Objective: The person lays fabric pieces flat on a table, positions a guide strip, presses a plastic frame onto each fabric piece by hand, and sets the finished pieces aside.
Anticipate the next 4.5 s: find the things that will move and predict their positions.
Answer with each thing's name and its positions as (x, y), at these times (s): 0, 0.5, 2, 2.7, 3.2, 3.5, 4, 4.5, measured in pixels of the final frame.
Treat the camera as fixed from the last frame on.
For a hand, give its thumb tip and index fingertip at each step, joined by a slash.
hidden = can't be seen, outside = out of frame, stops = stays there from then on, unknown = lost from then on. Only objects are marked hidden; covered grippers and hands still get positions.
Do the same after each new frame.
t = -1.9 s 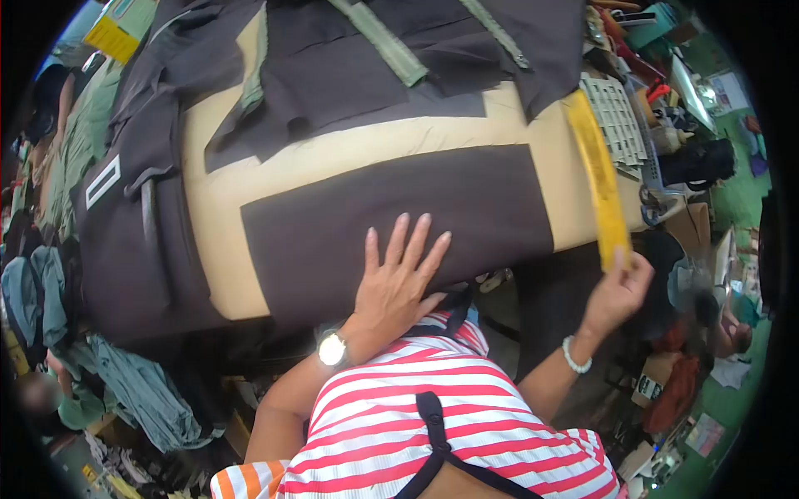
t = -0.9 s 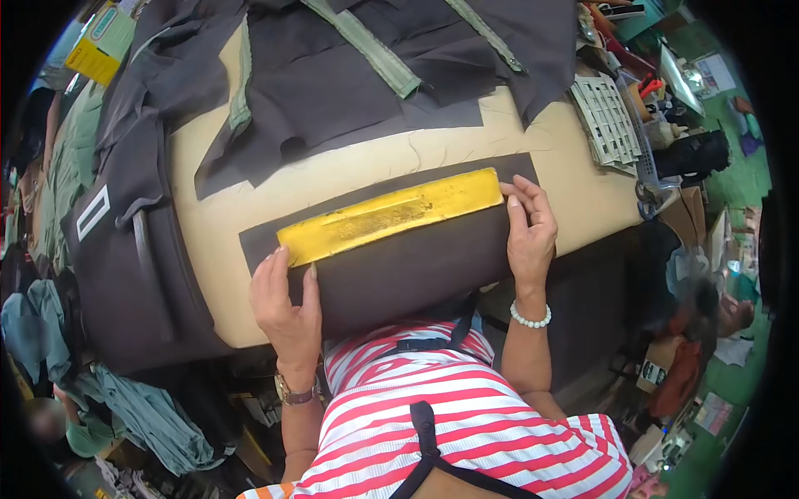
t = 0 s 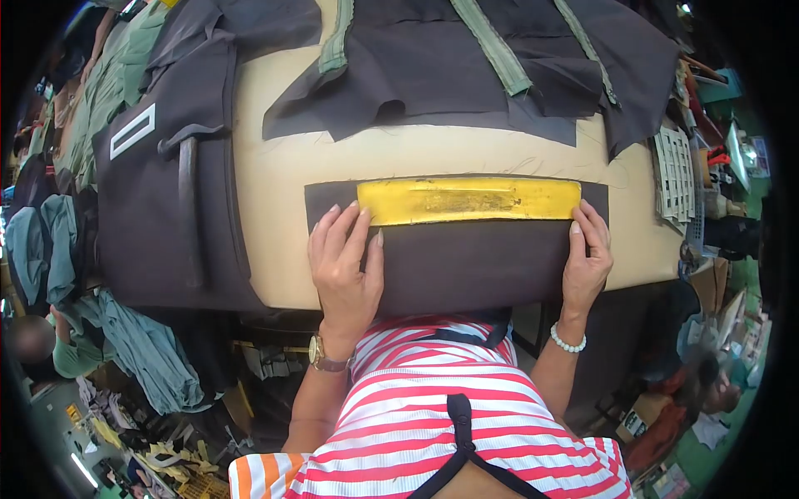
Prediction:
yellow guide strip: (469, 198) (470, 200) (472, 199) (475, 197) (474, 200) (473, 199) (477, 197) (488, 196)
left hand: (372, 240)/(366, 212) (372, 238)/(369, 209) (372, 240)/(371, 210) (372, 241)/(373, 212) (373, 239)/(372, 214) (373, 239)/(372, 213) (391, 238)/(398, 199) (410, 241)/(413, 202)
right hand: (577, 225)/(576, 209) (577, 225)/(578, 211) (577, 225)/(580, 210) (577, 226)/(580, 211) (577, 225)/(580, 207) (576, 226)/(580, 208) (583, 214)/(587, 209) (670, 133)/(670, 133)

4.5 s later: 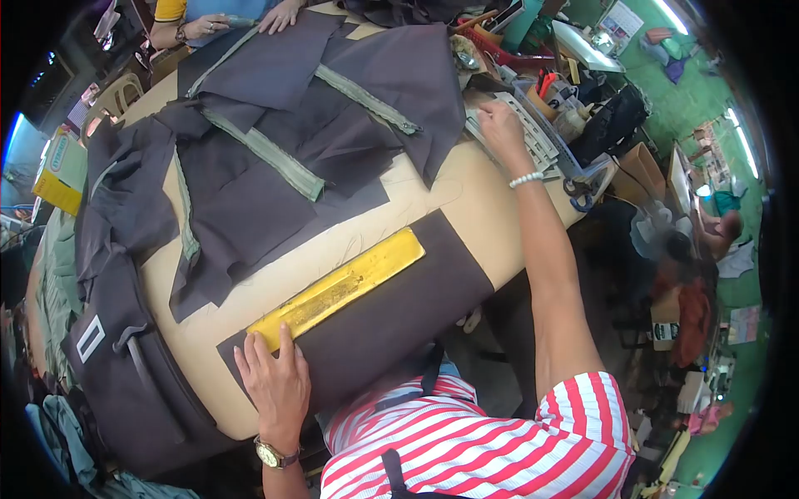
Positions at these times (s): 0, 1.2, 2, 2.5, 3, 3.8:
yellow guide strip: (337, 288) (340, 288) (325, 295) (314, 302) (325, 295) (326, 297)
white plastic frame: (481, 130) (521, 147) (381, 299) (349, 324) stops
left hand: (294, 353)/(281, 326) (292, 351)/(279, 325) (271, 334)/(274, 324) (289, 350)/(274, 323) (291, 350)/(277, 323) (293, 355)/(287, 332)
right hand: (477, 110)/(480, 109) (519, 178)/(531, 168) (430, 264)/(426, 245) (396, 287)/(393, 275) (400, 290)/(401, 268) (396, 298)/(391, 285)

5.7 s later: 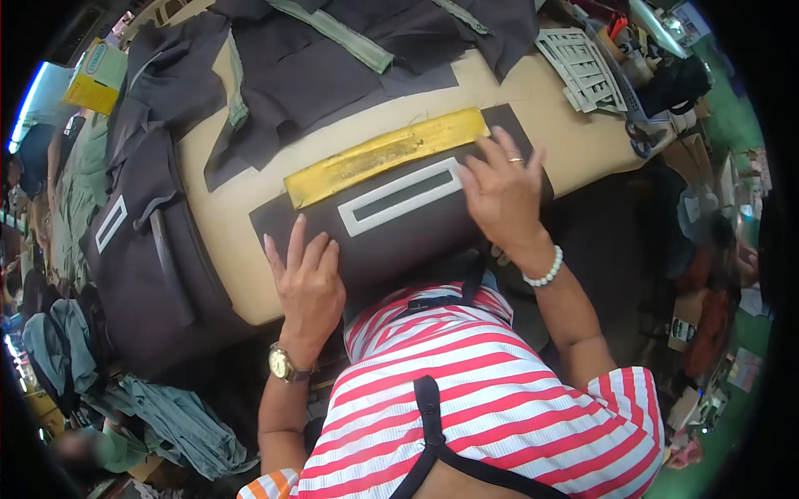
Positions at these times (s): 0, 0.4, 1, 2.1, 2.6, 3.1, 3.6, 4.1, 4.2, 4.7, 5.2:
yellow guide strip: (385, 152) (385, 152) (492, 137) (555, 116) stops
dark rectangular fabric piece: (402, 225) (402, 225) (402, 225) (215, 312) (161, 349) (136, 285) (138, 276) (157, 278) (152, 268) stops
white plastic frame: (402, 197) (402, 197) (402, 197) (162, 336) (104, 327) (90, 244) (109, 226) stops
dark claw hammer: (166, 256) (166, 256) (166, 256) (166, 256) hidden hidden hidden hidden hidden (173, 237) (148, 268)
left hand: (328, 265)/(331, 233) (352, 267)/(345, 233) unknown
right hand: (462, 173)/(468, 150) (434, 201)/(456, 153) (503, 162)/(509, 142) (297, 148)/(314, 103) (151, 260)/(133, 249) (152, 196)/(137, 177) (164, 187)/(155, 168) (176, 221)/(140, 189) (170, 237)/(129, 223) (194, 219)/(153, 225) (170, 265)/(144, 257)

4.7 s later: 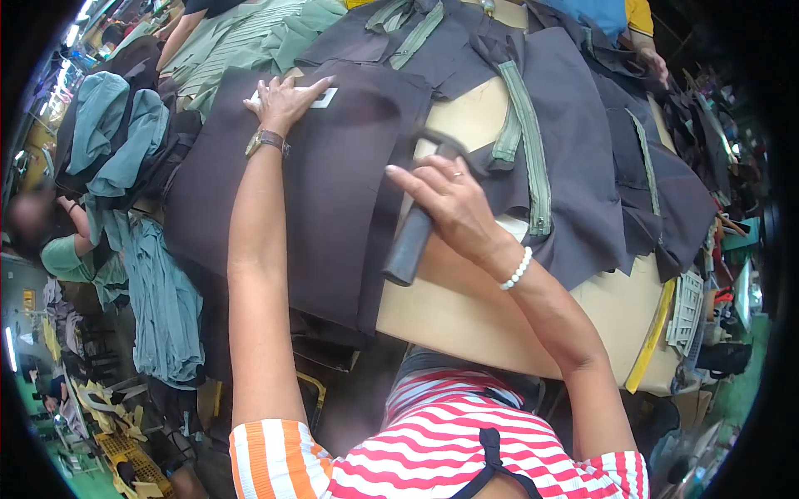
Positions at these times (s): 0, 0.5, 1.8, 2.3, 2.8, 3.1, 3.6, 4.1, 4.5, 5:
dark claw hammer: (421, 210) (349, 199) (426, 218) stops
dark rectangular fabric piece: hidden hidden (589, 443) (663, 436) (595, 338) (549, 353) (555, 357) (543, 404) (548, 351) (562, 344)
left hand: (332, 86)/(293, 78) (334, 88)/(292, 77) (317, 90)/(297, 73) (558, 299)/(550, 216) (550, 316)/(548, 291) (462, 339)/(461, 269) (462, 341)/(478, 316) (464, 359)/(464, 345) (443, 350)/(432, 324) (528, 370)/(543, 334)
right hand: (423, 201)/(392, 168) (340, 203)/(322, 170) (620, 420)/(616, 420) (688, 448)/(687, 427) (592, 309)/(621, 284) (563, 367)/(599, 347) (618, 355)/(632, 332) (605, 435)/(616, 419) (627, 359)/(639, 344) (631, 343)/(648, 330)

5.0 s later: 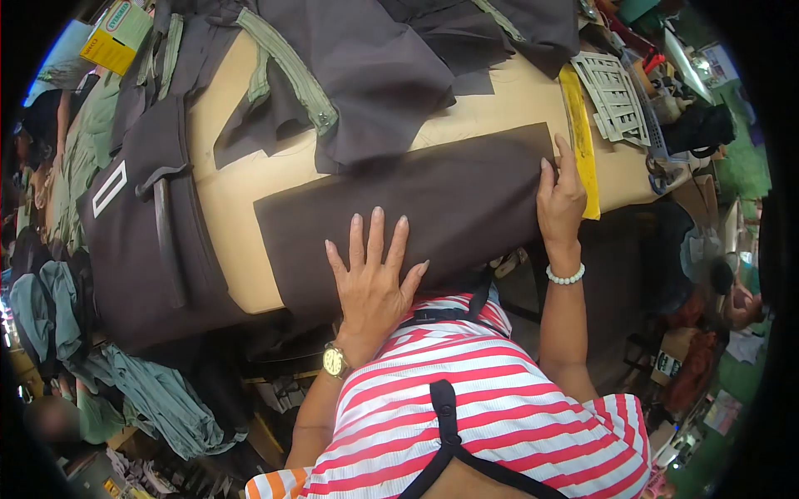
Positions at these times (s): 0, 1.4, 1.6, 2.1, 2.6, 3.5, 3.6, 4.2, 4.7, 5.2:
yellow guide strip: (582, 140) (559, 147) (630, 132) hidden (415, 218) (428, 205) (428, 205) (445, 203) (442, 173) (451, 183)
dark rectangular fabric piece: (412, 222) (413, 238) (413, 238) (413, 238) (413, 238) (413, 238) (413, 238) (421, 234) (424, 221) (426, 228)
dark fabric panel with green zipper: (356, 72) (356, 72) (356, 72) (356, 72) (356, 72) (329, 52) (326, 54) (330, 79) stops
left hand: (418, 266)/(403, 221) (428, 233)/(413, 191) (427, 227)/(409, 184) (425, 227)/(401, 184) (300, 256)/(272, 216) (326, 244)/(288, 206) (330, 247)/(290, 207) (365, 258)/(324, 210) (386, 222)/(335, 177) (380, 238)/(336, 194)
right hand: (547, 163)/(559, 137) (648, 203)/(652, 179) (708, 241)/(715, 224) unknown

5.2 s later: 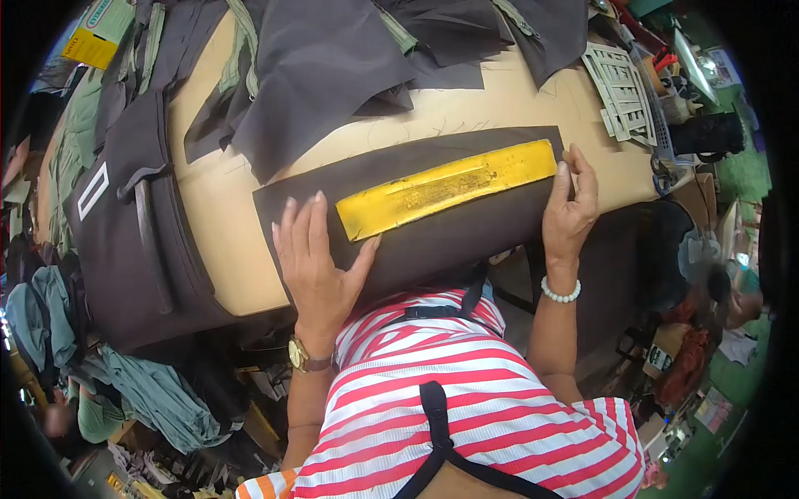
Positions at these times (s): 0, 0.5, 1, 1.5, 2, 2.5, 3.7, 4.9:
yellow guide strip: (446, 186) (429, 171) (419, 162) (409, 164) (424, 160) (428, 160) (437, 156) (443, 157)
left hand: (369, 240)/(321, 195) (330, 223)/(306, 194) (327, 226)/(316, 197) (327, 228)/(315, 202) (322, 228)/(316, 201) (324, 229)/(315, 204) (359, 212)/(352, 176) (364, 216)/(351, 180)
right hand: (560, 166)/(573, 148) (545, 173)/(554, 154) (537, 171)/(535, 156) (534, 172)/(532, 155) (535, 173)/(535, 158) (536, 172)/(536, 158) (559, 139)/(557, 140) (638, 117)/(631, 109)

